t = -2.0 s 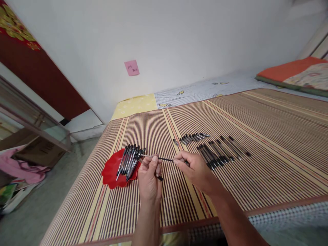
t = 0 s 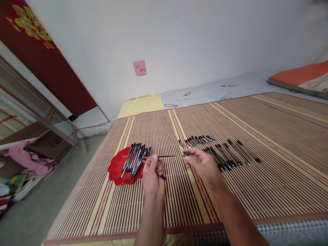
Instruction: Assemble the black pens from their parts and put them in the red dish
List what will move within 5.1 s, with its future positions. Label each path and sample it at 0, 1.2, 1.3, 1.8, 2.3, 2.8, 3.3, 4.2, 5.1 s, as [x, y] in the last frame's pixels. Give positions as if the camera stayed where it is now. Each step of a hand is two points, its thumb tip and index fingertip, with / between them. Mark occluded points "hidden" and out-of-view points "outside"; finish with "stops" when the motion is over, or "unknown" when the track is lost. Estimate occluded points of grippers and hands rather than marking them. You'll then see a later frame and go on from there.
black pen barrel: [154, 170] [160, 171] [160, 171] [161, 171] [148, 169] [139, 171] [76, 195] [107, 184] [106, 180]
thin ink refill: [160, 156] [166, 157] [166, 157] [167, 157] [156, 155] [147, 153] [82, 175] [107, 170] [111, 164]
small pen tip: [185, 155] [183, 157] [183, 157] [184, 157] [181, 157] [172, 173] hidden hidden hidden
left hand: [159, 155]/[155, 162] [165, 155]/[163, 156] [165, 155]/[164, 155] [166, 156]/[165, 155] [153, 154]/[152, 156] [144, 154]/[144, 154] [70, 180]/[73, 187] [103, 173]/[104, 174] [107, 166]/[104, 165]
right hand: [184, 156]/[184, 153] [184, 158]/[181, 157] [184, 158]/[181, 157] [183, 159]/[181, 159] [180, 159]/[179, 157] [174, 174]/[171, 174] [143, 155]/[137, 155] [130, 165]/[131, 166] [127, 165]/[124, 166]

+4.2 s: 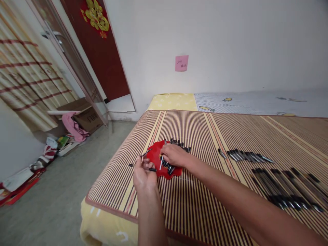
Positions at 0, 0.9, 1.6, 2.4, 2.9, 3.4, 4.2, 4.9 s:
thin ink refill: [145, 154] [152, 151] [150, 152] [151, 152] stops
bunch of black pens: [174, 154] [175, 153] [175, 154] [167, 151] hidden hidden [163, 147] [165, 148]
left hand: [140, 156]/[142, 158] [148, 151]/[145, 149] [145, 152]/[144, 151] [145, 154]/[144, 153] [145, 154]/[144, 153] [145, 154]/[144, 153] [146, 154]/[146, 152] [148, 152]/[147, 152]
right hand: [163, 156]/[163, 158] [160, 155]/[157, 156] [166, 158]/[162, 157] [176, 157]/[173, 162] unknown

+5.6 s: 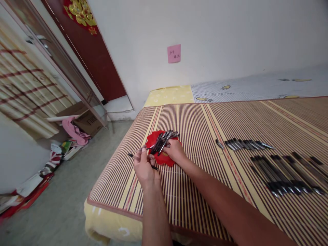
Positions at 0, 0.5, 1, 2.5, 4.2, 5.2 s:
black pen barrel: [143, 162] [142, 162] [144, 159] hidden [144, 155] [196, 173]
thin ink refill: [147, 150] [146, 150] [151, 154] hidden [158, 153] [203, 156]
small pen tip: hidden hidden hidden [202, 173] [200, 174] [226, 160]
bunch of black pens: [161, 142] [160, 143] [162, 143] [170, 147] stops
left hand: [146, 147]/[144, 148] [144, 148]/[143, 150] [151, 152]/[151, 151] unknown
right hand: [162, 148]/[163, 147] [164, 151]/[163, 150] [168, 152]/[164, 147] [195, 148]/[191, 147] [202, 174]/[204, 175] [241, 157]/[233, 157]

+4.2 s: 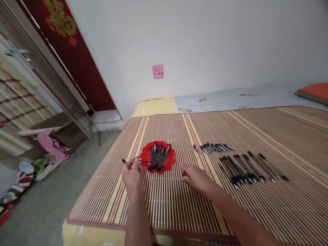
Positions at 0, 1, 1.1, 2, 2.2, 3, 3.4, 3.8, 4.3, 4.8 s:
black pen barrel: [130, 165] [175, 176] [174, 176] [171, 176] [172, 176] [174, 176] stops
thin ink refill: [143, 161] [181, 161] [179, 160] [177, 160] [179, 160] [181, 160] stops
small pen tip: [182, 178] [201, 163] [200, 161] [194, 164] [194, 164] stops
left hand: [139, 157]/[137, 160] [178, 159]/[177, 159] [177, 159]/[176, 159] [175, 159]/[174, 158] [177, 160]/[175, 158] [178, 160]/[176, 159] [181, 160]/[180, 161] [183, 162]/[182, 160] [182, 160]/[182, 165] [181, 160]/[177, 166]
right hand: [183, 178]/[184, 178] [209, 159]/[204, 160] [212, 159]/[204, 158] [197, 162]/[194, 165] [197, 162]/[194, 164] [197, 162]/[195, 160] [196, 163]/[195, 161] stops

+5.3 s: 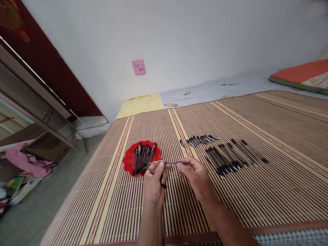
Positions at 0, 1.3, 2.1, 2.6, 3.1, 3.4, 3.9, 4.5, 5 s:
black pen barrel: [157, 178] [135, 176] [139, 171] [157, 167] [160, 168] stops
thin ink refill: [165, 163] [159, 174] [166, 167] hidden hidden hidden hidden hidden hidden
small pen tip: [180, 163] [176, 169] [182, 165] [179, 167] [177, 171] [177, 164] [180, 169] [179, 168] [178, 167]
left hand: [164, 161]/[164, 163] [129, 167]/[129, 166] [128, 165]/[137, 159] [149, 157]/[155, 159] [159, 159]/[164, 162] [156, 157]/[159, 160] [161, 160]/[165, 162] [161, 160]/[164, 162] [160, 159]/[162, 162]
right hand: [176, 164]/[178, 164] [175, 168]/[174, 168] [181, 165]/[179, 163] [176, 168]/[175, 166] [177, 170]/[178, 179] [181, 165]/[175, 163] [183, 162]/[181, 177] [181, 164]/[181, 179] [178, 170]/[174, 171]

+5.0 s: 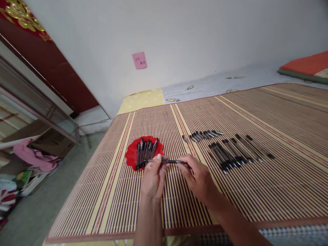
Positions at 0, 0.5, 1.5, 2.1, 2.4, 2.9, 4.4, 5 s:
black pen barrel: [162, 161] [161, 162] [157, 158] [144, 154] [144, 155] [150, 155] [158, 151] [150, 154]
small pen tip: [181, 162] [180, 165] [172, 165] [161, 156] [159, 155] [168, 154] hidden hidden
clear and black pen cap: [185, 139] [185, 139] hidden [182, 136] [180, 141] [178, 153] [163, 139] [153, 144]
left hand: [163, 154]/[164, 157] [164, 155]/[165, 157] [159, 155]/[158, 155] [146, 154]/[145, 151] [143, 154]/[142, 151] [153, 153]/[150, 153] [124, 157]/[124, 158] [131, 155]/[132, 157]
right hand: [180, 165]/[177, 165] [180, 165]/[182, 174] [172, 168]/[175, 180] [183, 139]/[183, 138] [185, 143]/[181, 141] [183, 152]/[182, 147] [164, 134]/[167, 135] [191, 147]/[189, 146]

